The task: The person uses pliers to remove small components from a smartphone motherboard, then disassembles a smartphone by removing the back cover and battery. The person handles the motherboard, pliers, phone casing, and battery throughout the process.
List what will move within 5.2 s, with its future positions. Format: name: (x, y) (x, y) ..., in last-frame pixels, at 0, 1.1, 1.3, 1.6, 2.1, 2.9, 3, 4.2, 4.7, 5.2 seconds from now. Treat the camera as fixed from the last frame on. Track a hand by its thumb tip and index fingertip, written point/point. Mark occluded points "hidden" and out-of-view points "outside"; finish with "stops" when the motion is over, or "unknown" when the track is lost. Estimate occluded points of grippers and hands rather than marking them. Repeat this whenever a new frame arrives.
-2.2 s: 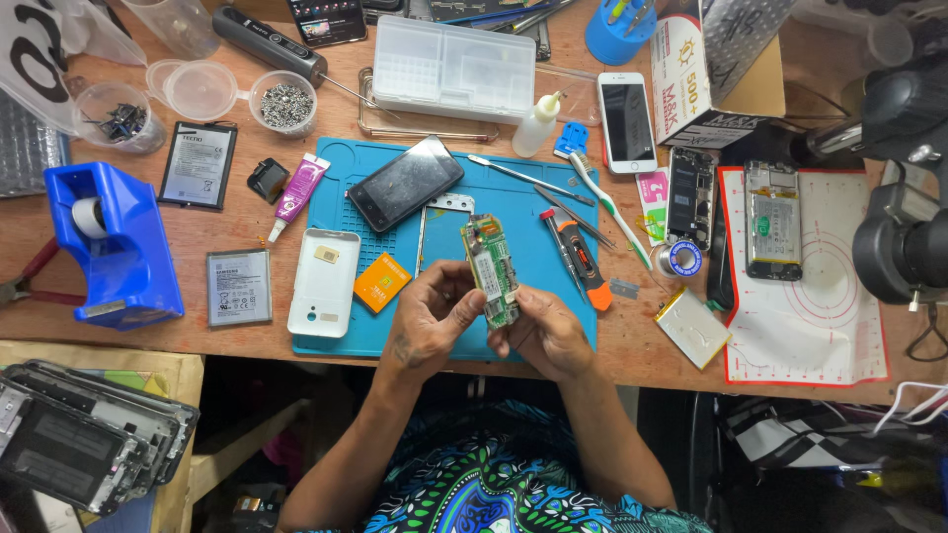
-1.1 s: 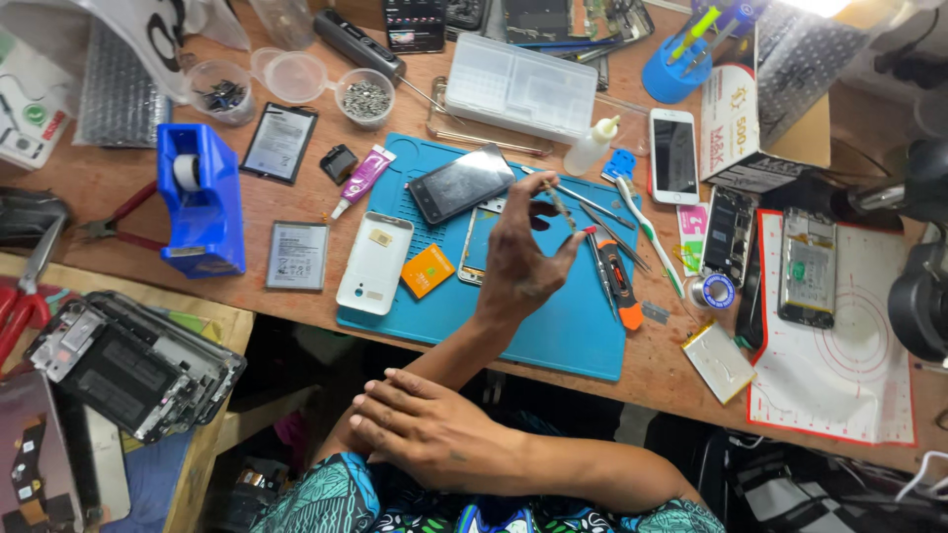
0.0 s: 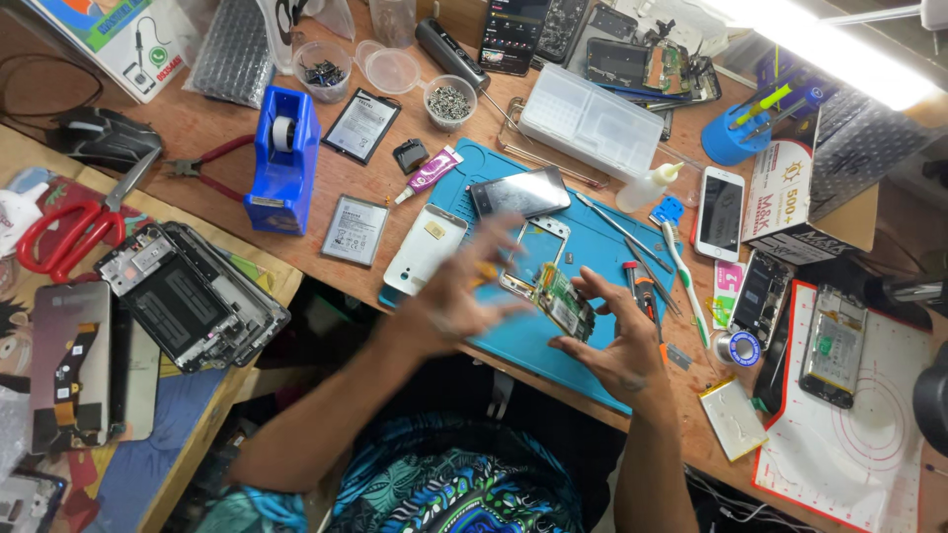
green phone motherboard: (564, 302) (575, 301) (573, 300) (570, 305) (572, 304) (573, 280) (573, 278) (588, 296) (590, 292) (603, 300)
red-handled cutting pliers: (204, 166) (204, 166) (219, 143) (202, 155) (208, 111) (634, 345) (654, 360) (620, 316) (631, 308) (663, 329)
blue tape dispenser: (283, 160) (283, 160) (283, 160) (283, 160) (263, 150) (284, 145) stops
small metal shield with white label: (561, 314) (562, 308) (560, 308) (563, 312) (563, 311) hidden hidden (575, 304) (581, 303) (595, 319)
left hand: (525, 309)/(520, 235) (191, 116)/(154, 83) (188, 118)/(187, 125) (164, 110)/(167, 101) (182, 138)/(173, 111) (583, 335)/(612, 324) (633, 364)/(649, 359) (548, 292)/(552, 292) (564, 290)/(561, 265) (579, 333)/(585, 272)
right hand: (555, 347)/(588, 270) (556, 341)/(596, 276) (557, 339)/(597, 276) (562, 339)/(599, 278) (561, 336)/(598, 279) (698, 341)/(622, 298) (706, 342)/(625, 305) (586, 330)/(620, 299) (585, 329)/(621, 298) (601, 350)/(642, 309)

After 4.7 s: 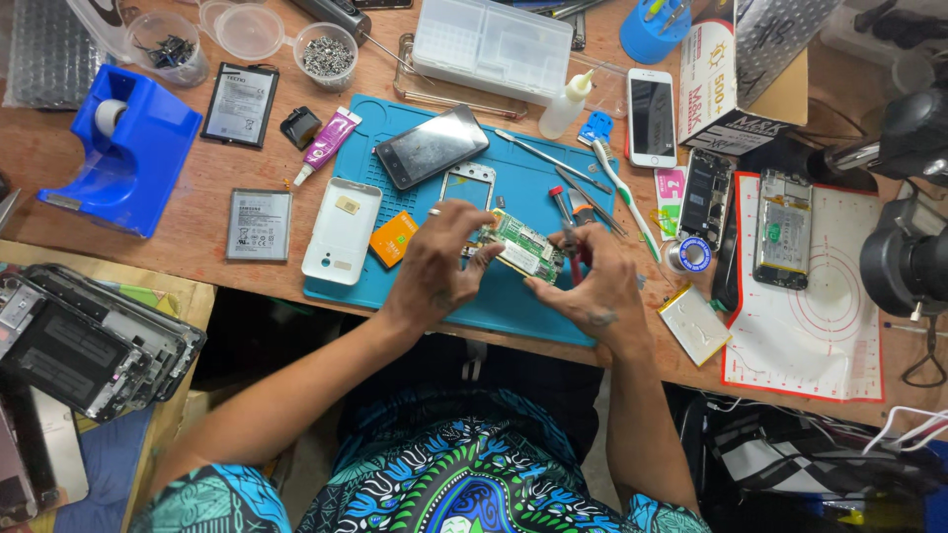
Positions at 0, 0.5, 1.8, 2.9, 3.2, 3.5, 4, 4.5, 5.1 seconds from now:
green phone motherboard: (521, 247) (530, 257) (504, 229) (495, 227) (495, 227) (497, 228) (493, 233) (492, 237) (499, 256)
red-handled cutting pliers: (572, 252) (604, 269) (549, 300) (538, 305) (538, 305) (539, 307) (543, 311) (538, 309) (594, 272)
small metal shield with white label: (520, 258) (533, 273) (514, 242) (498, 245) (498, 247) (499, 248) (496, 250) (495, 252) (502, 274)
left hand: (498, 248)/(489, 222) (516, 294)/(515, 225) (476, 233)/(479, 214) (484, 223)/(486, 208) (486, 224)/(487, 210) (485, 225)/(487, 211) (486, 224)/(486, 218) (487, 224)/(486, 221) (496, 237)/(490, 234)
right hand: (530, 283)/(562, 242) (546, 303)/(580, 252) (566, 302)/(524, 279) (554, 295)/(515, 283) (554, 296)/(516, 284) (555, 298)/(516, 286) (552, 295)/(514, 292) (541, 297)/(509, 292) (560, 291)/(565, 265)

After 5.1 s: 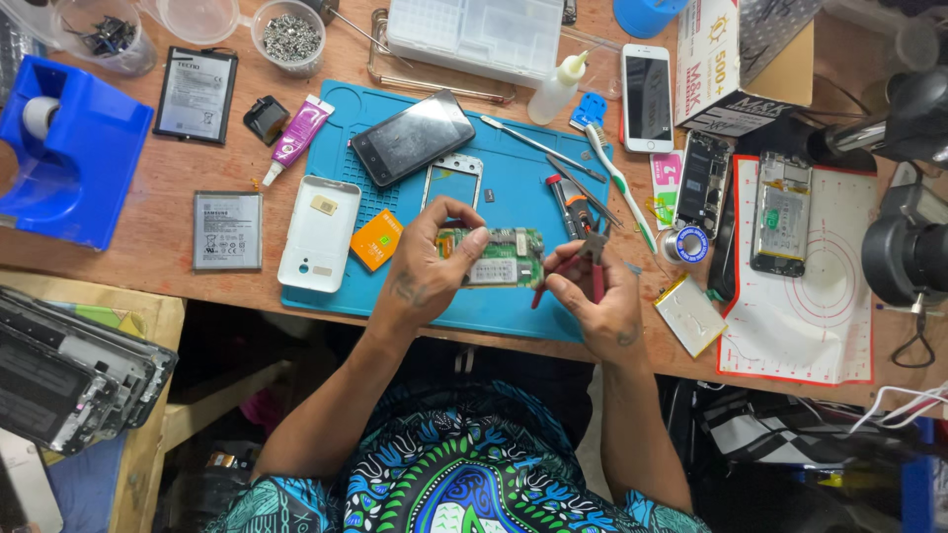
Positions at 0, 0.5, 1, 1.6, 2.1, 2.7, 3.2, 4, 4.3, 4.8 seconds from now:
green phone motherboard: (490, 258) (482, 246) (452, 242) (444, 240) (446, 242) (450, 252) stops
red-handled cutting pliers: (590, 262) (579, 242) (569, 224) (566, 243) (543, 276) (538, 292) (536, 289) (529, 292) stops
small metal shield with white label: (493, 271) (489, 260) (461, 250) (448, 245) (446, 250) (455, 259) stops
left hand: (486, 232)/(479, 227) (458, 234)/(493, 220) (415, 221)/(455, 215) (393, 218)/(436, 219) (391, 216)/(437, 220) (403, 228)/(443, 227) (432, 257)/(450, 224) (424, 263)/(445, 227) stops
right hand: (555, 285)/(560, 258) (550, 254)/(552, 231) (525, 235)/(570, 190) (562, 267)/(554, 194) (534, 311)/(538, 249) (527, 308)/(532, 265) (527, 306)/(531, 265) (519, 305)/(524, 269) stops

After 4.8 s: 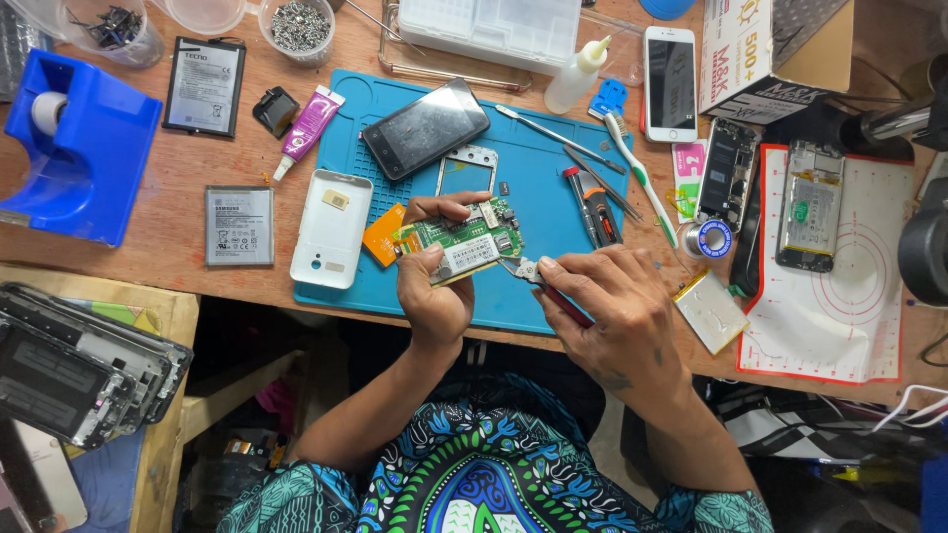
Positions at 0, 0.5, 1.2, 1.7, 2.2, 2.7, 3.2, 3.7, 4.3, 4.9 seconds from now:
green phone motherboard: (459, 243) (461, 238) (484, 239) (487, 244) stops
red-handled cutting pliers: (547, 284) (547, 283) (583, 288) (577, 287) (555, 284) (550, 281) (558, 287) (540, 287) (528, 281) (530, 280)
small metal shield with white label: (471, 255) (471, 250) (490, 253) (489, 257) (488, 255) (490, 255) (481, 249) (490, 254) (495, 261) (495, 262)
left hand: (435, 247)/(456, 213) (433, 243)/(455, 209) (442, 242)/(474, 210) (411, 200)/(488, 219) (462, 203)/(496, 225) (479, 216)/(498, 218) (458, 189)/(495, 221) (483, 206)/(499, 222) (486, 229)/(504, 225) (489, 236)/(504, 226)
right hand: (539, 295)/(543, 263) (538, 293)/(543, 262) (569, 297)/(586, 261) (570, 297)/(576, 262) (552, 299)/(555, 269) (547, 297)/(550, 265) (549, 299)/(555, 263) (529, 299)/(534, 267) stops

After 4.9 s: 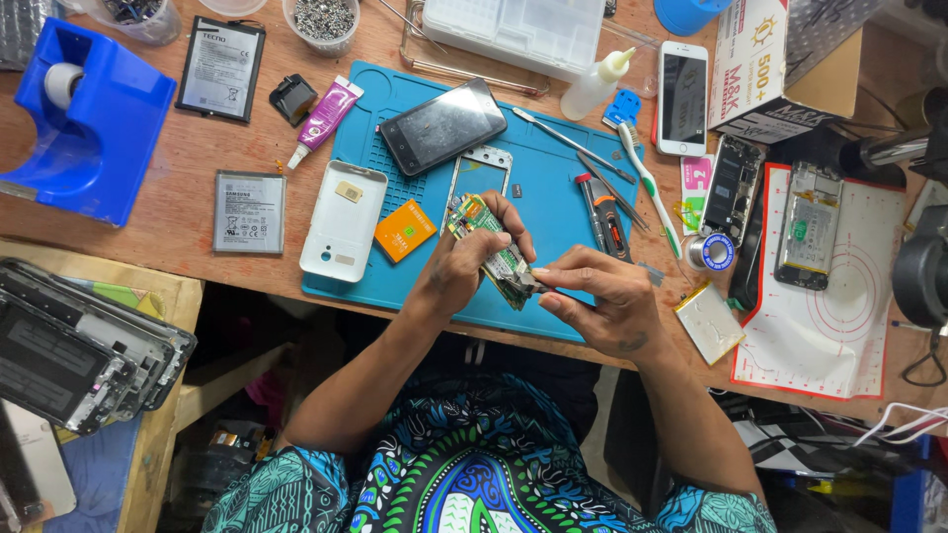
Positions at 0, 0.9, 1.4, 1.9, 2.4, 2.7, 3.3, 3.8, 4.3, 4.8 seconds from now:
green phone motherboard: (493, 250) (495, 245) (499, 244) (500, 244) (504, 256) (508, 265) (517, 277) (470, 258) (494, 270) (490, 253)
red-handled cutting pliers: (536, 283) (546, 279) (543, 279) (532, 273) (530, 284) (539, 298) (553, 304) (627, 249) (589, 280) (601, 253)
small metal shield with white label: (502, 264) (500, 252) (506, 252) (506, 256) (511, 267) (518, 274) (539, 277) (618, 213) (550, 241) (575, 208)
left hand: (498, 238)/(513, 228) (490, 187)/(511, 229) (501, 189)/(513, 219) (513, 212)/(526, 226) (524, 235)/(540, 240) (527, 249)/(546, 247) (524, 233)/(553, 264) (440, 207)/(521, 223) (506, 268)/(544, 230) (503, 241)/(526, 222)
right hand: (541, 304)/(537, 274) (545, 293)/(545, 261) (533, 295)/(540, 257) (543, 285)/(540, 270) (553, 285)/(535, 278) (562, 287)/(536, 285) (581, 273)/(562, 290) (662, 271)/(634, 257) (585, 295)/(582, 257) (592, 269)/(604, 231)

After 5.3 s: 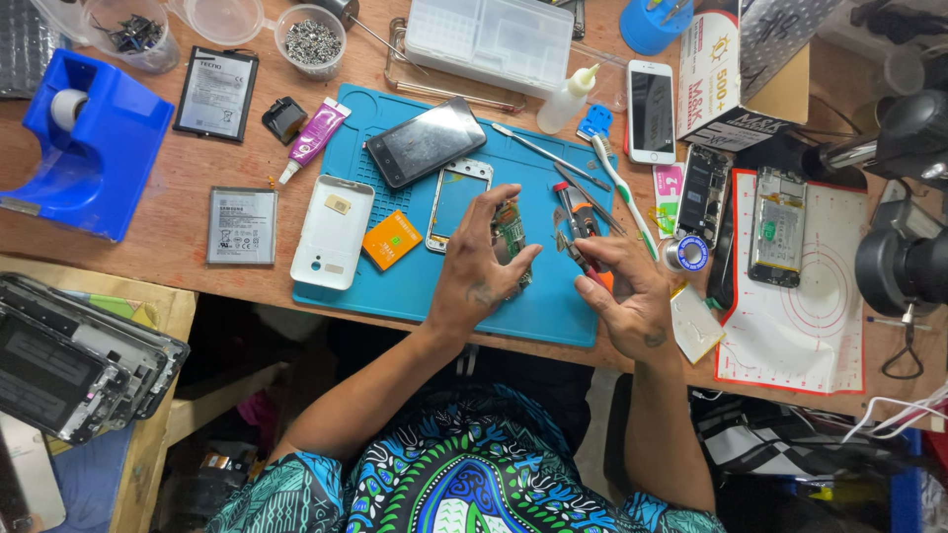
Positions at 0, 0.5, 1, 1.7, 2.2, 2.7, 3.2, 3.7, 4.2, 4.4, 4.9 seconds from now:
green phone motherboard: (508, 244) (494, 242) (494, 242) (494, 242) (494, 242) (511, 247) (514, 258) (512, 238) (512, 233) (489, 214) (486, 216)
red-handled cutting pliers: (584, 262) (580, 292) (581, 272) (607, 262) (538, 275) (567, 267) (606, 267) (583, 300) (579, 292) (568, 291) (552, 279)
small metal shield with white label: (560, 224) (544, 273) (347, 362) hidden hidden hidden hidden hidden hidden hidden hidden
left hand: (542, 252)/(518, 186) (555, 287)/(553, 262) (340, 356)/(347, 346) (346, 352)/(353, 334) (454, 235)/(453, 191) (462, 205)/(465, 178) (467, 203)/(514, 224) (495, 234)/(506, 197) (495, 240)/(490, 195) (487, 228)/(466, 190) (525, 259)/(451, 171)
right hand: (580, 283)/(583, 244) (583, 316)/(574, 275) (576, 294)/(576, 253) (606, 280)/(609, 239) (492, 300)/(540, 253) (513, 300)/(551, 246) (557, 305)/(595, 238) (558, 312)/(579, 268) (552, 301)/(581, 258) (547, 306)/(566, 260) (525, 287)/(540, 247)

